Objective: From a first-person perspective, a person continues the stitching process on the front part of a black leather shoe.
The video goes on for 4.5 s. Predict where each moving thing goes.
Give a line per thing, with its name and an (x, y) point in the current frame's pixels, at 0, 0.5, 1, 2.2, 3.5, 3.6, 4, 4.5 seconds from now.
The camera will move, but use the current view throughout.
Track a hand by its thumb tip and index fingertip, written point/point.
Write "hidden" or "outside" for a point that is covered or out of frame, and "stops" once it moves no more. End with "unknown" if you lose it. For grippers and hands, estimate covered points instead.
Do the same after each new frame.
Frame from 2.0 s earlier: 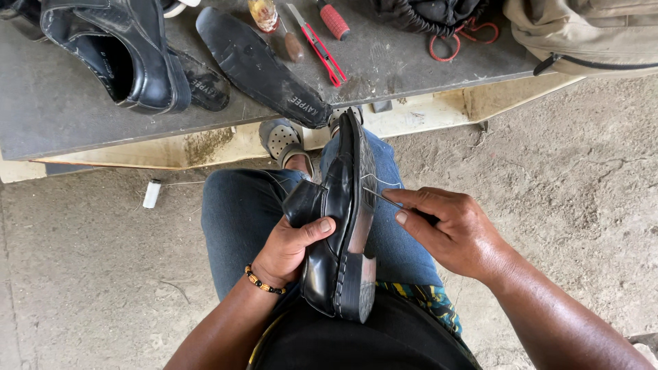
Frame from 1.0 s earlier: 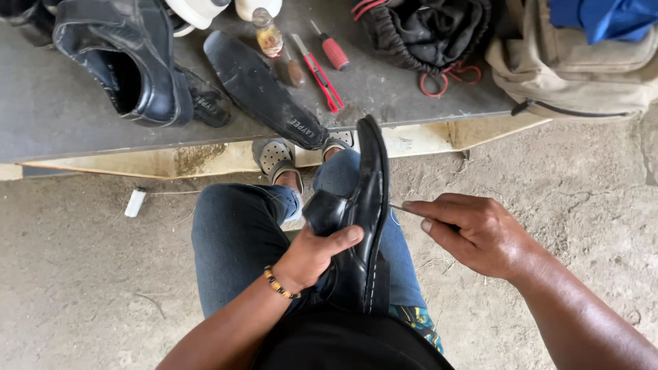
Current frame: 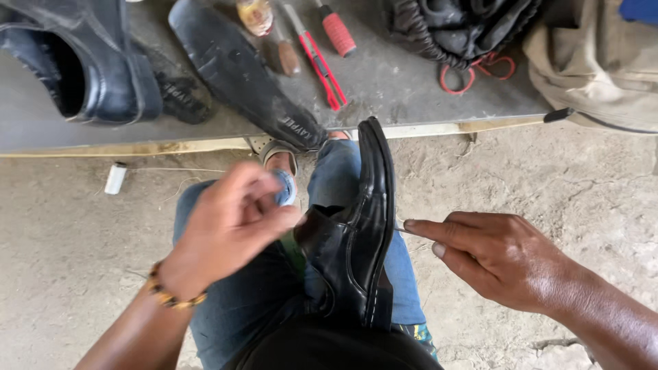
black leather shoe: (355, 231) (367, 237) (375, 231) (364, 241) (353, 235) (351, 232) (343, 233) (344, 243)
stitching awl: (411, 232) (410, 233) (416, 236) (406, 225) (397, 233) (413, 242) (445, 264) (406, 234)
white stitching thread: (180, 170) (180, 170) (180, 170) (268, 234) (147, 193) (146, 193) (148, 201) (251, 223)
left hand: (297, 233)/(278, 212) (392, 265)/(364, 221) (396, 264)/(378, 224) (235, 270)/(214, 259) (335, 254)/(347, 252) (336, 257)/(348, 254) (337, 259)/(346, 254) (226, 252)/(239, 236)
right hand: (441, 257)/(407, 229) (448, 255)/(410, 231) (431, 246)/(401, 238) (417, 243)/(410, 232) (389, 246)/(407, 251) (390, 247)/(425, 252) (442, 279)/(430, 279) (371, 254)/(392, 250)

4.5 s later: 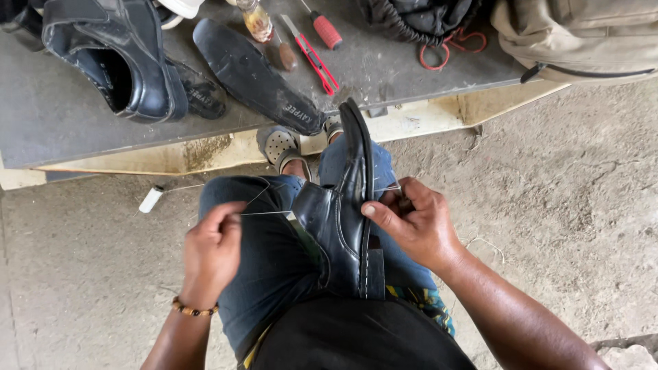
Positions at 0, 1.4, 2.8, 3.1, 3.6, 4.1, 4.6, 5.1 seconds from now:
black leather shoe: (344, 209) (346, 208) (343, 207) (339, 208) (344, 208) (326, 257) (326, 249) (324, 251)
stitching awl: (399, 193) (638, 237) (390, 186) (382, 194) (457, 186) (410, 225) (393, 236) (390, 236)
white stitching thread: (265, 213) (391, 181) (270, 212) (306, 258) (397, 183) (379, 199) stops
left hand: (242, 229)/(253, 216) (312, 247)/(312, 210) (313, 261)/(312, 263) (300, 271)/(289, 300) (350, 250)/(351, 245) (322, 252)/(328, 243) (317, 249)/(324, 238) (317, 247)/(326, 236)
right hand: (369, 213)/(389, 212) (607, 213)/(617, 219) (362, 217)/(393, 205) (362, 221)/(390, 206) (431, 187)/(428, 186) (415, 241)/(398, 229) (399, 256)/(382, 230) (397, 252)/(378, 231)

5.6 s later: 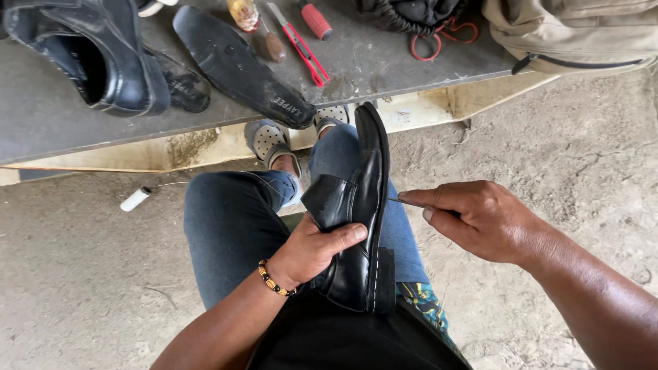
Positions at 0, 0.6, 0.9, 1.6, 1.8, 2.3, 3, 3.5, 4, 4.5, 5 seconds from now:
black leather shoe: (355, 211) (352, 205) (346, 199) (350, 209) (353, 205) (355, 196) (343, 195) (354, 206) (358, 204) (354, 204) (352, 201)
stitching awl: (413, 205) (405, 207) (405, 203) (397, 203) (395, 205) (389, 197) (387, 192) (398, 193) (397, 190) (394, 191) (387, 190)
white stitching thread: (173, 184) (173, 184) (173, 184) (173, 184) (173, 184) (234, 136) (203, 150) (290, 233) (326, 229) (301, 236) (153, 195)
left hand: (363, 238)/(366, 225) (367, 244)/(367, 228) (352, 243)/(354, 234) (332, 211)/(356, 209) (344, 201)/(365, 201) (360, 208)/(361, 216) (322, 254)/(331, 230) (266, 263)/(266, 259) (328, 240)/(319, 212) (287, 263)/(285, 250) (334, 235)/(340, 228)
right hand: (430, 219)/(402, 201) (426, 223)/(398, 204) (421, 219)/(392, 202) (425, 215)/(391, 202) (423, 210)/(390, 204) (417, 204)/(388, 202) (393, 208)/(392, 198) (402, 210)/(396, 196) (400, 198)/(399, 192) (400, 201)/(395, 196) (388, 200)/(403, 211)

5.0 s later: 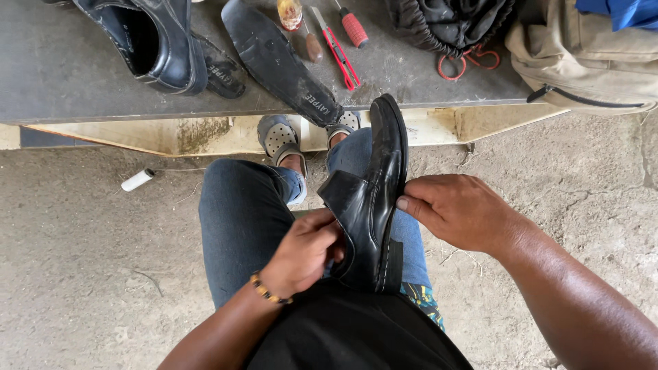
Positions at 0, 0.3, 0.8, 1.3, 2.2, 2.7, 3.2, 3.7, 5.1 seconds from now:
stitching awl: (404, 193) (412, 189) (425, 181) (418, 205) (420, 203) (423, 205) (423, 211) (476, 200) (464, 193)
white stitching thread: (180, 170) (180, 172) (401, 180) (402, 188) (290, 201) (291, 200) (293, 200) (314, 226) (412, 189)
left hand: (345, 232)/(351, 226) (354, 225)/(359, 216) (357, 229)/(361, 225) (318, 227)/(320, 227) (262, 210)/(266, 212) (264, 210)/(267, 211) (261, 209)/(264, 210) (263, 241)/(262, 253) (344, 244)/(340, 248)
right hand: (405, 202)/(417, 214) (395, 207)/(417, 214) (395, 211)/(422, 208) (383, 222)/(400, 221) (423, 211)/(412, 204) (425, 211)/(415, 207) (429, 217)/(417, 212) (470, 216)/(482, 171) (429, 201)/(435, 192)

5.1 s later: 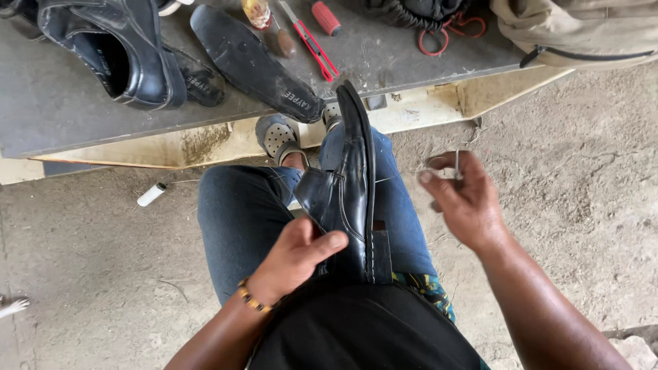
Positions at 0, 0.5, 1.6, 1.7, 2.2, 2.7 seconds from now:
black leather shoe: (344, 192) (332, 225) (332, 217) (332, 217) (352, 207) (364, 207)
stitching awl: (456, 175) (423, 205) (383, 214) (383, 214) (409, 205) (407, 202)
white stitching thread: (396, 177) (381, 194) (379, 184) stops
left hand: (334, 240)/(332, 245) (323, 229)/(327, 222) (321, 232)/(322, 219) (322, 232)/(323, 219) (349, 249)/(356, 230) (355, 234)/(373, 218)
right hand: (420, 187)/(427, 176) (427, 220)/(414, 206) (387, 225)/(366, 206) (387, 224)/(366, 206) (423, 214)/(402, 202) (433, 214)/(400, 200)

